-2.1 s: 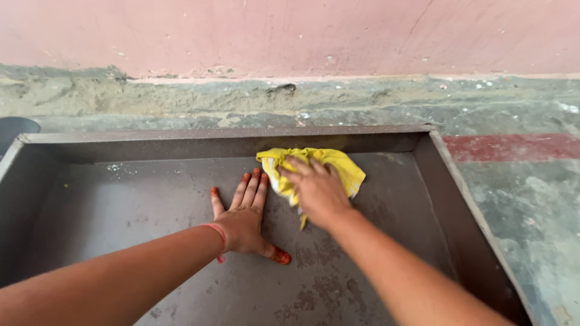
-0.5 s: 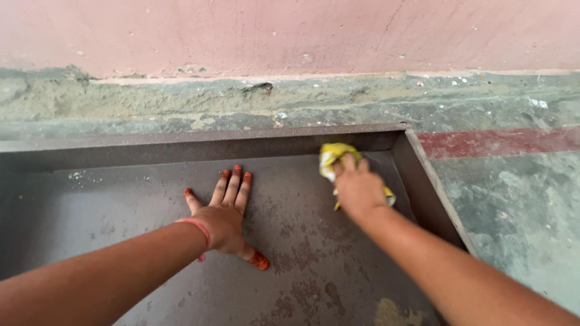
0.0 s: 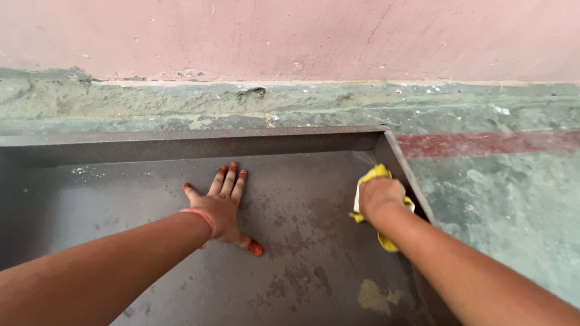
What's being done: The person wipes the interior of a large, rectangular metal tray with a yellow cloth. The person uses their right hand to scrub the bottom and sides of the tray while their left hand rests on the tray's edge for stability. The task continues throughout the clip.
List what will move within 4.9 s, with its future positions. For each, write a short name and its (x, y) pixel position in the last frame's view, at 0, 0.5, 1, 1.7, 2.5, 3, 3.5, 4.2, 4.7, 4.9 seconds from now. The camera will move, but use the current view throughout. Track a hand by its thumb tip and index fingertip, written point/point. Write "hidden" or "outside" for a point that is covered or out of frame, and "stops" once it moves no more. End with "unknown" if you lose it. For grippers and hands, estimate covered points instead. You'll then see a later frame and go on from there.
yellow cloth with white stripes: (379, 197) (389, 196) (363, 170) (378, 252) (362, 281) (331, 262) (373, 239) (392, 294) (376, 309) (370, 314)
left hand: (260, 254)/(242, 174) (294, 282)/(291, 193) (292, 299)/(300, 204) (297, 302)/(302, 211) (305, 316)/(315, 220) outside/(297, 225) outside/(299, 235) outside/(306, 241) outside/(329, 264) outside/(331, 265)
right hand: (369, 200)/(373, 195) (385, 206)/(388, 192) (360, 194)/(357, 166) (412, 259)/(384, 243) (392, 281)/(361, 273) (335, 280)/(308, 264) (402, 260)/(363, 245) (400, 292)/(383, 264) (375, 306)/(381, 284) (373, 299)/(376, 276)

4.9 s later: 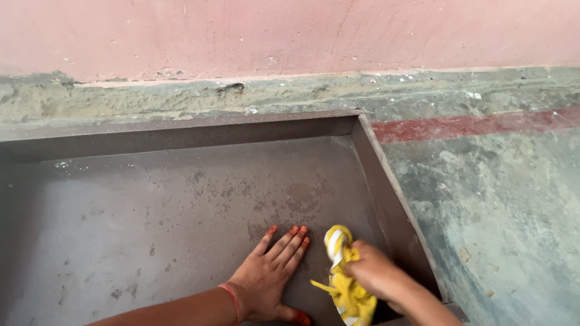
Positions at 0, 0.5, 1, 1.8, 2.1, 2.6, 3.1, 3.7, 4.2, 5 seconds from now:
yellow cloth with white stripes: (348, 281) (396, 217) (393, 243) (363, 268) (331, 276) (321, 277) (332, 274) outside outside outside
left hand: (308, 321)/(307, 237) (322, 325)/(339, 270) (332, 294)/(343, 268) (320, 283)/(325, 271) (293, 277)/(295, 257) (285, 267)/(291, 247) (290, 237)/(297, 251) outside outside outside
right hand: (350, 267)/(354, 247) (399, 204)/(395, 186) (394, 228)/(389, 209) (359, 277)/(343, 237) (333, 301)/(311, 254) (323, 279)/(316, 252) (338, 255)/(326, 241) outside outside outside/(413, 275)

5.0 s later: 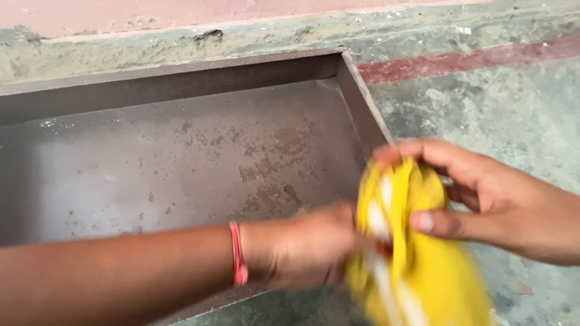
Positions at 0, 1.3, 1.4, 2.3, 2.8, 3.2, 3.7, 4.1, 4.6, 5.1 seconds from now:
yellow cloth with white stripes: (412, 245) (287, 229) (284, 231) (339, 222) (306, 230) (342, 303) (364, 308) (418, 294) (419, 303) (380, 180)
left hand: (390, 243)/(407, 238) (269, 251)/(263, 174) (266, 250)/(263, 174) (274, 256)/(263, 176) (274, 257)/(263, 177) (275, 242)/(268, 171) (325, 255)/(330, 201) outside outside/(416, 302) (313, 187)/(318, 167)
right hand: (425, 241)/(392, 181) (274, 232)/(280, 202) (272, 247)/(270, 211) (343, 245)/(331, 213) (302, 242)/(295, 223) outside/(339, 301) outside outside/(488, 325) (459, 303)/(453, 277) (397, 199)/(385, 170)

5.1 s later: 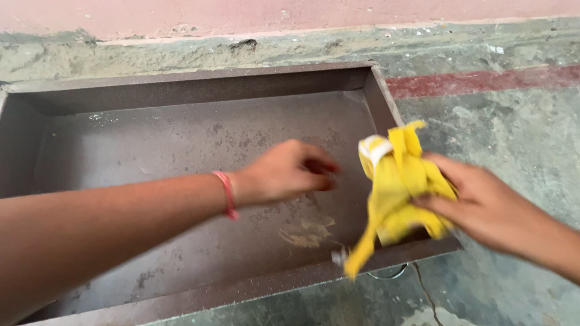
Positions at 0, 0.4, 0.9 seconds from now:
yellow cloth with white stripes: (399, 190) (323, 111) (319, 103)
left hand: (331, 191)/(338, 172) (257, 219)/(265, 147) (256, 221)/(262, 151)
right hand: (415, 211)/(404, 181) (345, 118)/(319, 89) (330, 118)/(315, 98)

